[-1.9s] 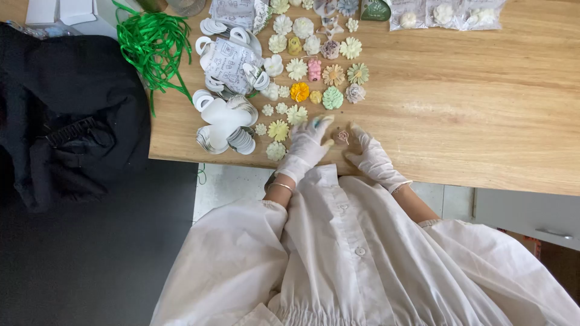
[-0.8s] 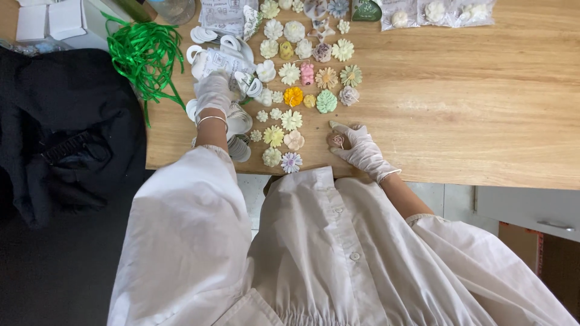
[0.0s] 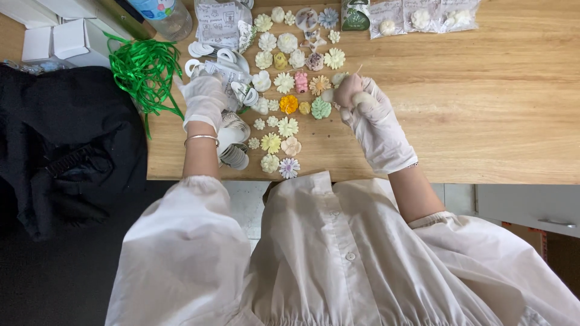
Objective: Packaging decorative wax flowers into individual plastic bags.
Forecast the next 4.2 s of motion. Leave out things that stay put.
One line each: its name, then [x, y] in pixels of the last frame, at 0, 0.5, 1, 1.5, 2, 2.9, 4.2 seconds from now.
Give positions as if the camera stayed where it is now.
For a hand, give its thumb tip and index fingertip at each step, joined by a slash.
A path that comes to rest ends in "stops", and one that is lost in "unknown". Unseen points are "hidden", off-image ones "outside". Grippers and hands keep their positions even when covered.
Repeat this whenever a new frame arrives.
dusty pink wax rosebud candle: [349, 90] [353, 95] [351, 101] [357, 102] [345, 95] [344, 98] [341, 98]
left hand: [224, 96]/[220, 83] [358, 130]/[359, 81] [365, 122]/[353, 80] [366, 121]/[360, 84] [357, 109]/[344, 80] [346, 102]/[341, 78] [358, 103]/[336, 89]
right hand: [355, 96]/[342, 82] [372, 93]/[343, 85] [379, 90]/[356, 82] [383, 108]/[361, 72] [350, 119]/[380, 66] [360, 118]/[363, 96] [380, 111]/[390, 90]

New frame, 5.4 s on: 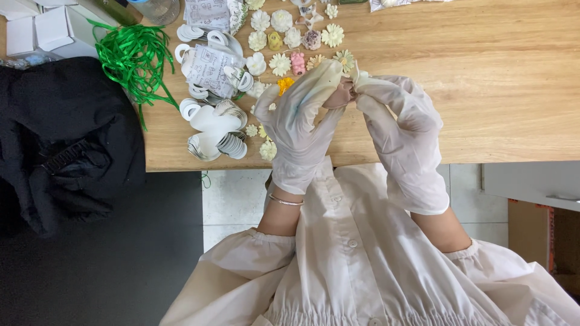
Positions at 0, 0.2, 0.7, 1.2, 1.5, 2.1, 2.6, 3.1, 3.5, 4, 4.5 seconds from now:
dusty pink wax rosebud candle: [341, 93] [340, 94] [336, 92] [336, 100] [342, 97] [342, 95] [350, 91] [359, 95] [377, 93] [372, 96] [373, 95]
left hand: [339, 96]/[332, 85] [339, 97]/[334, 88] [353, 95]/[329, 75] [357, 107]/[331, 86] [358, 108]/[334, 78] [360, 109]/[337, 78] [363, 108]/[347, 74] [370, 114]/[354, 74] [381, 123]/[369, 74] [364, 116]/[362, 87] [346, 95]/[361, 82]
right hand: [362, 104]/[360, 88] [361, 105]/[360, 92] [382, 95]/[381, 81] [355, 105]/[357, 92] [354, 128]/[361, 123] [337, 142]/[338, 131] [369, 109]/[385, 57] [380, 107]/[362, 87] [399, 88]/[377, 79] [398, 89]/[363, 88] [400, 87]/[361, 93]

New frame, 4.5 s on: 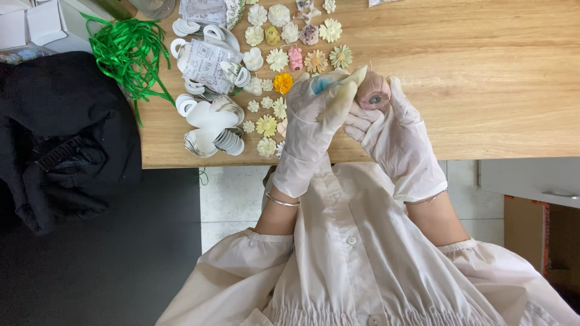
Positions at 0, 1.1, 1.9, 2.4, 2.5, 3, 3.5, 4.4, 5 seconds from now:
dusty pink wax rosebud candle: [372, 91] [355, 87] [349, 110] [362, 117] [361, 118] [350, 121] [368, 101] [366, 121] [350, 134]
small printed plastic bag: [210, 64] [210, 64] [210, 64] [210, 64] [210, 64] [211, 76] [286, 68] [338, 107] [327, 134]
left hand: [346, 91]/[361, 78] [364, 105]/[352, 74] [333, 107]/[316, 58] [193, 81]/[187, 87] [201, 82]/[199, 92] [185, 77]/[183, 78] [252, 80]/[243, 55] [331, 112]/[330, 100] [325, 108]/[323, 107]
right hand: [399, 84]/[360, 89] [382, 92]/[367, 65] [368, 108]/[353, 97] [379, 121]/[359, 101] [379, 121]/[358, 103] [362, 123]/[339, 112] [338, 109]/[350, 95] [343, 111]/[358, 112] [337, 133]/[342, 126]

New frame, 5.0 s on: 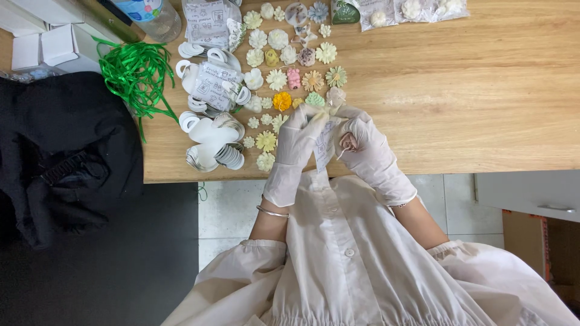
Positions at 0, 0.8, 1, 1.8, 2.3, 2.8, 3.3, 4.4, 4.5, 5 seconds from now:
dusty pink wax rosebud candle: [349, 141] [355, 129] [356, 128] [355, 119] [367, 120] [358, 111] [355, 120] [346, 139] [342, 137] [350, 136]
small printed plastic bag: [327, 140] [337, 133] [339, 136] [345, 134] [357, 124] [339, 105] [340, 120] [338, 136] [336, 133] [341, 135]
left hand: [325, 117]/[324, 115] [332, 114]/[329, 106] [338, 119]/[335, 111] [340, 121]/[338, 113] [360, 126]/[359, 121] [342, 114]/[324, 93] [340, 126]/[340, 103] [323, 117]/[327, 109] [312, 113]/[317, 105] [334, 135]/[327, 101]
right hand: [337, 140]/[342, 133] [334, 137]/[337, 128] [338, 135]/[337, 126] [349, 122]/[350, 117] [348, 123]/[360, 107] [358, 121]/[366, 99] [360, 119]/[365, 112] [352, 143]/[350, 132] [358, 138]/[358, 131] [358, 142]/[356, 136]

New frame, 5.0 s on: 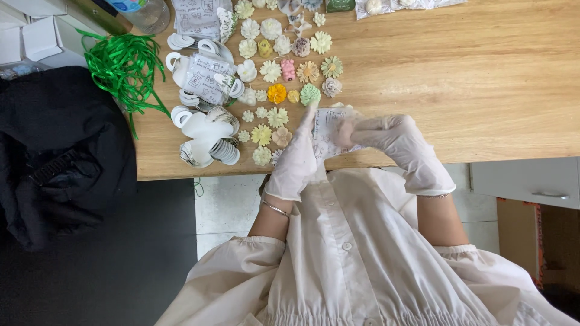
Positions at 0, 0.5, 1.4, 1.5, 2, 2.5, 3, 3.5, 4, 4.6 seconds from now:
dusty pink wax rosebud candle: [345, 132] [333, 125] [337, 130] [338, 132] [338, 131] [324, 125] [342, 123] [345, 121] [346, 125] [352, 130]
small printed plastic bag: [336, 131] [341, 125] [351, 133] [351, 135] [355, 136] [328, 103] [345, 107] [347, 106] [345, 110] [346, 121]
left hand: [329, 132]/[321, 97] [345, 137]/[340, 110] [357, 143]/[346, 109] [360, 149]/[351, 110] [349, 139]/[349, 116] [321, 118]/[321, 110] [310, 109]/[315, 106] [316, 110]/[318, 109] [333, 113]/[303, 70] [338, 131]/[328, 94]
right hand: [353, 138]/[352, 132] [355, 143]/[353, 136] [356, 141]/[351, 120] [359, 144]/[351, 123] [360, 132]/[353, 128] [387, 99]/[370, 86] [371, 106]/[369, 111] [378, 102]/[374, 107] [379, 106]/[378, 110] [345, 129]/[350, 117]

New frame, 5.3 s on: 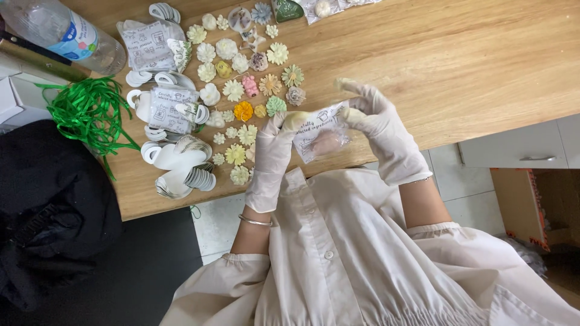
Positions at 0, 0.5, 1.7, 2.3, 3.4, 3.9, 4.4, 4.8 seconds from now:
dusty pink wax rosebud candle: [326, 142] [359, 118] outside outside stops
small printed plastic bag: [322, 132] [350, 108] outside outside stops
white and purple wax daisy: hidden hidden hidden hidden [268, 178] [282, 178] [312, 144] [316, 151]
left hand: [300, 118]/[304, 117] [304, 107]/[310, 106] [269, 168]/[274, 167] [275, 169]/[264, 157] [279, 186]/[256, 170] [286, 182]/[269, 165] [320, 162]/[295, 134] [213, 143]/[207, 137]
right hand: [341, 114]/[341, 91] [359, 116]/[353, 114] outside [354, 131]/[353, 126] [334, 148]/[335, 147] [332, 150]/[328, 145] [308, 150]/[301, 140] [315, 139]/[305, 140]

